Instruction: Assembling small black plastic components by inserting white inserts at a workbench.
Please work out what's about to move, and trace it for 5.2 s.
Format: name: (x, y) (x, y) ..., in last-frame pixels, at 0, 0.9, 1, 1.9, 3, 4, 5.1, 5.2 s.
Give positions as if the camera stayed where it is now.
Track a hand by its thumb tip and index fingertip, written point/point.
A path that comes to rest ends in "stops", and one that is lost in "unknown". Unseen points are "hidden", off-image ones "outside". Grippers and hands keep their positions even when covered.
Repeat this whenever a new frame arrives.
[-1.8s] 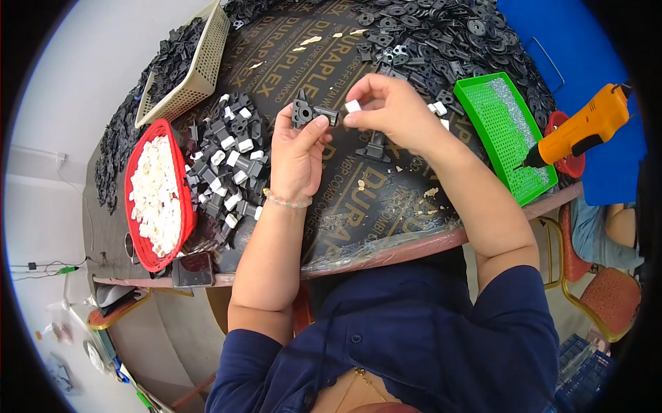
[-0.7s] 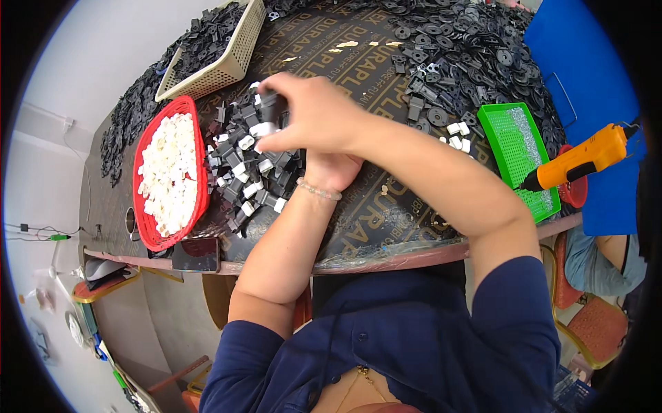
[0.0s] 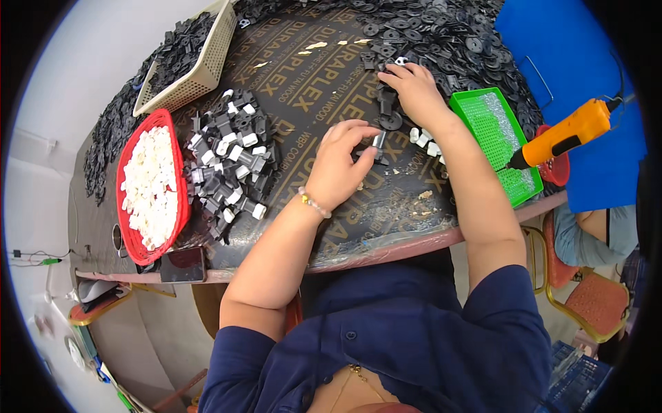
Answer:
black plastic bracket piece: (376, 142) (327, 115) (327, 116) (327, 112) (344, 110) (321, 108) (335, 98) (328, 91)
black plastic bracket piece: hidden (374, 103) (371, 103) (349, 104) (351, 108) (316, 105) (333, 96) (327, 89)
white plastic insert: hidden hidden hidden hidden hidden (377, 103) (346, 118) (337, 112)
left hand: (366, 152)/(375, 131) (318, 114)/(321, 106) (318, 116)/(320, 108) (323, 116)/(322, 101) (340, 121)/(347, 106) (326, 122)/(317, 101) (324, 114)/(331, 94) (315, 110)/(330, 96)
right hand: (402, 89)/(382, 71) (375, 110)/(371, 87) (370, 105)/(369, 86) (364, 112)/(344, 84) (358, 113)/(353, 92) (378, 111)/(372, 102) (336, 134)/(324, 82) (329, 129)/(319, 78)

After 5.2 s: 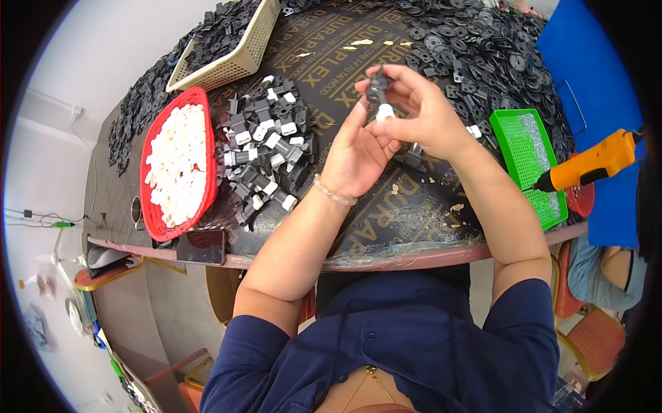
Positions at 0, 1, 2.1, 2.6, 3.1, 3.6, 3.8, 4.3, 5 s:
black plastic bracket piece: (411, 160) (411, 160) (379, 130) (388, 122) (407, 133) (376, 102) (357, 99) (363, 109) (371, 98)
black plastic bracket piece: hidden hidden (398, 124) (396, 119) (411, 131) (372, 97) (353, 97) (358, 107) (369, 96)
white plastic insert: hidden hidden hidden hidden hidden (449, 154) (425, 131) (392, 126) (379, 120)
left hand: (362, 107)/(377, 95) (362, 111)/(367, 103) (363, 111)/(386, 108) (383, 122)/(390, 108) (403, 146)/(404, 135) (377, 119)/(381, 117) (362, 112)/(362, 103) (376, 119)/(358, 101) (348, 107)/(375, 93)
right hand: (375, 128)/(369, 76) (420, 81)/(407, 64) (401, 145)/(392, 103) (401, 147)/(392, 102) (413, 125)/(414, 125) (448, 155)/(451, 141) (429, 138)/(423, 128) (394, 126)/(392, 120) (361, 144)/(351, 88)

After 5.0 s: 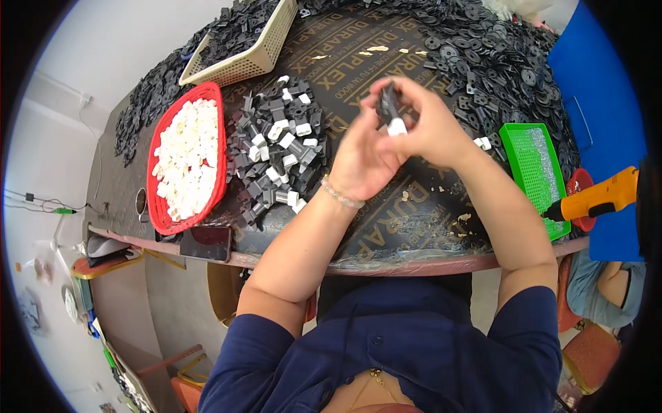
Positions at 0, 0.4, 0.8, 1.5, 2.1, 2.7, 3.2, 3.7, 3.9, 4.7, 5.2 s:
black plastic bracket piece: (389, 104) (251, 111) hidden hidden hidden hidden hidden hidden hidden hidden hidden
black plastic bracket piece: (388, 102) (250, 109) hidden hidden hidden hidden hidden hidden hidden hidden hidden
white plastic insert: (396, 127) (256, 132) hidden hidden hidden hidden hidden hidden hidden hidden hidden
black plastic bracket piece: hidden hidden hidden hidden hidden (384, 71) (377, 85) (411, 131) (405, 131) (413, 129) (420, 140)
left hand: (366, 112)/(393, 101) (326, 109)/(354, 103) (339, 113)/(362, 111) (362, 127)/(382, 126) (370, 135)/(389, 128) (361, 111)/(364, 103) (371, 117)/(365, 98) (402, 133)/(408, 117) (393, 130)/(406, 121) (404, 135)/(411, 119) (412, 154)/(408, 143)
right hand: (377, 149)/(370, 93) (251, 146)/(243, 95) (349, 50)/(350, 40) (406, 18)/(405, 9) (386, 21)/(372, 16) (416, 72)/(404, 63) (384, 93)/(383, 75) (447, 131)/(429, 110) (431, 134)/(420, 99) (424, 138)/(420, 109) (434, 134)/(437, 131)

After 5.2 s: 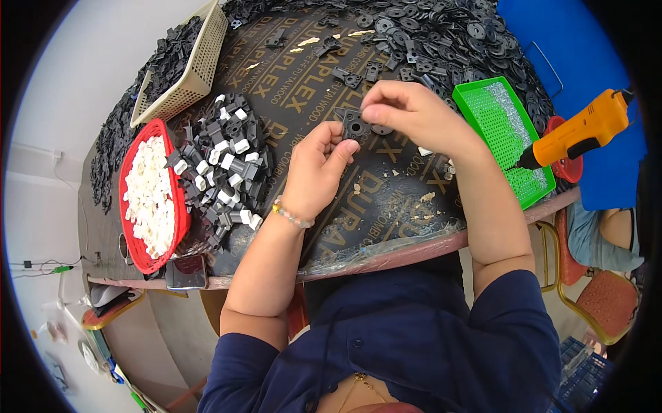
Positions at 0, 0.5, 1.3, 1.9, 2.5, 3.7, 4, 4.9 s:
black plastic bracket piece: (354, 129) (307, 110) (310, 115) (194, 148) hidden hidden hidden hidden
black plastic bracket piece: (356, 126) (302, 106) (306, 114) (193, 146) hidden hidden hidden hidden
white plastic insert: (425, 151) (380, 131) (342, 123) (197, 167) hidden hidden hidden hidden
black plastic bracket piece: (326, 46) (326, 46) (326, 46) (326, 46) (322, 76) (321, 124) (326, 124) (342, 118)
black plastic bracket piece: hidden hidden hidden hidden hidden (366, 91) (338, 117) (345, 115)
left hand: (352, 145)/(347, 134) (309, 121)/(304, 111) (329, 125)/(318, 107) (288, 118)/(317, 111) (295, 119)/(319, 113) (312, 121)/(324, 111) (315, 119)/(323, 107) (340, 130)/(340, 114)
right hand: (368, 119)/(373, 114) (389, 140)/(385, 128) (340, 137)/(336, 103) (203, 180)/(188, 117) (335, 84)/(317, 69) (377, 99)/(365, 84) (348, 124)/(337, 108) (356, 109)/(350, 97)

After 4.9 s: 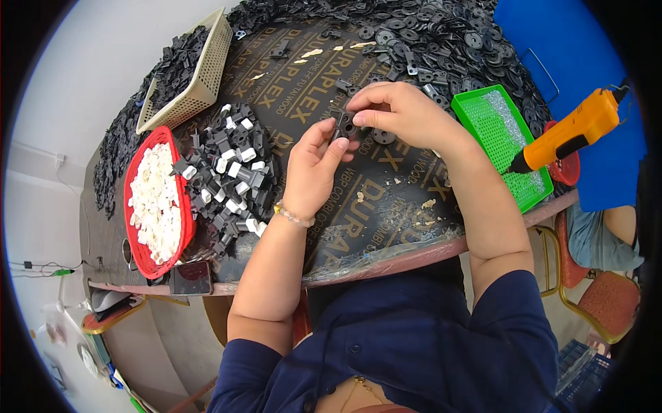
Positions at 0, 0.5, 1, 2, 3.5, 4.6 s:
black plastic bracket piece: (345, 128) (351, 130) (313, 120) (308, 118) hidden hidden
black plastic bracket piece: (349, 125) (354, 128) (308, 117) (306, 116) hidden hidden
black plastic bracket piece: (280, 50) (280, 50) (280, 50) (280, 50) (329, 127) (335, 131)
black plastic bracket piece: (346, 88) (346, 88) (346, 88) (346, 88) (346, 88) (341, 123)
left hand: (343, 139)/(343, 124) (348, 146)/(347, 137) (320, 132)/(311, 122) (313, 129)/(309, 101) (313, 125)/(312, 111) (325, 131)/(330, 115)
right hand: (359, 119)/(353, 108) (365, 117)/(359, 106) (417, 108)/(415, 99) (324, 136)/(321, 108) (310, 86)/(317, 73) (348, 155)/(334, 109)

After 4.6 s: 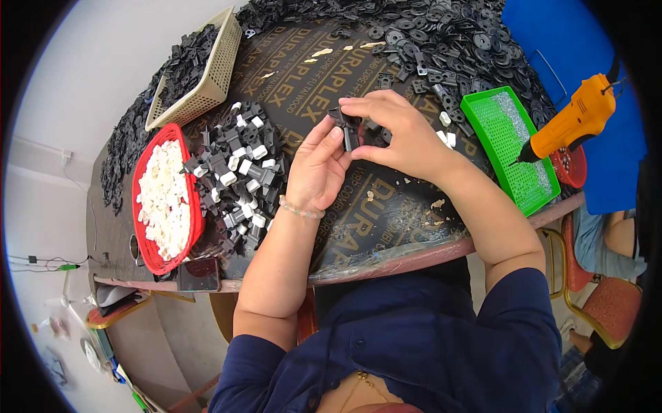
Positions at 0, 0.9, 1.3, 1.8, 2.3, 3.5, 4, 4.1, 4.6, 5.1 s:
black plastic bracket piece: (345, 130) (349, 117) (326, 125) (322, 126) (343, 127) hidden hidden hidden hidden hidden
black plastic bracket piece: (353, 122) (349, 115) (321, 123) (317, 126) (338, 126) hidden hidden hidden hidden hidden
white plastic insert: hidden hidden (385, 108) (353, 126) (363, 143) hidden hidden hidden hidden hidden
small black plastic pieces: hidden hidden hidden hidden hidden hidden (349, 21) (340, 26) (371, 113) (364, 111)
left hand: (337, 130)/(342, 113) (348, 136)/(352, 127) (333, 129)/(323, 113) (334, 129)/(320, 117) (337, 132)/(342, 111) (307, 131)/(328, 127) (318, 136)/(337, 134) (320, 132)/(335, 129) (331, 127)/(330, 114) (369, 159)/(365, 128)
right hand: (359, 153)/(346, 108) (394, 95)/(404, 94) (386, 113)/(383, 104) (353, 128)/(348, 117) (353, 158)/(338, 99) (355, 27)/(353, 23) (356, 24)/(358, 16) (351, 25)/(353, 21) (382, 104)/(387, 97) (395, 99)/(399, 86)

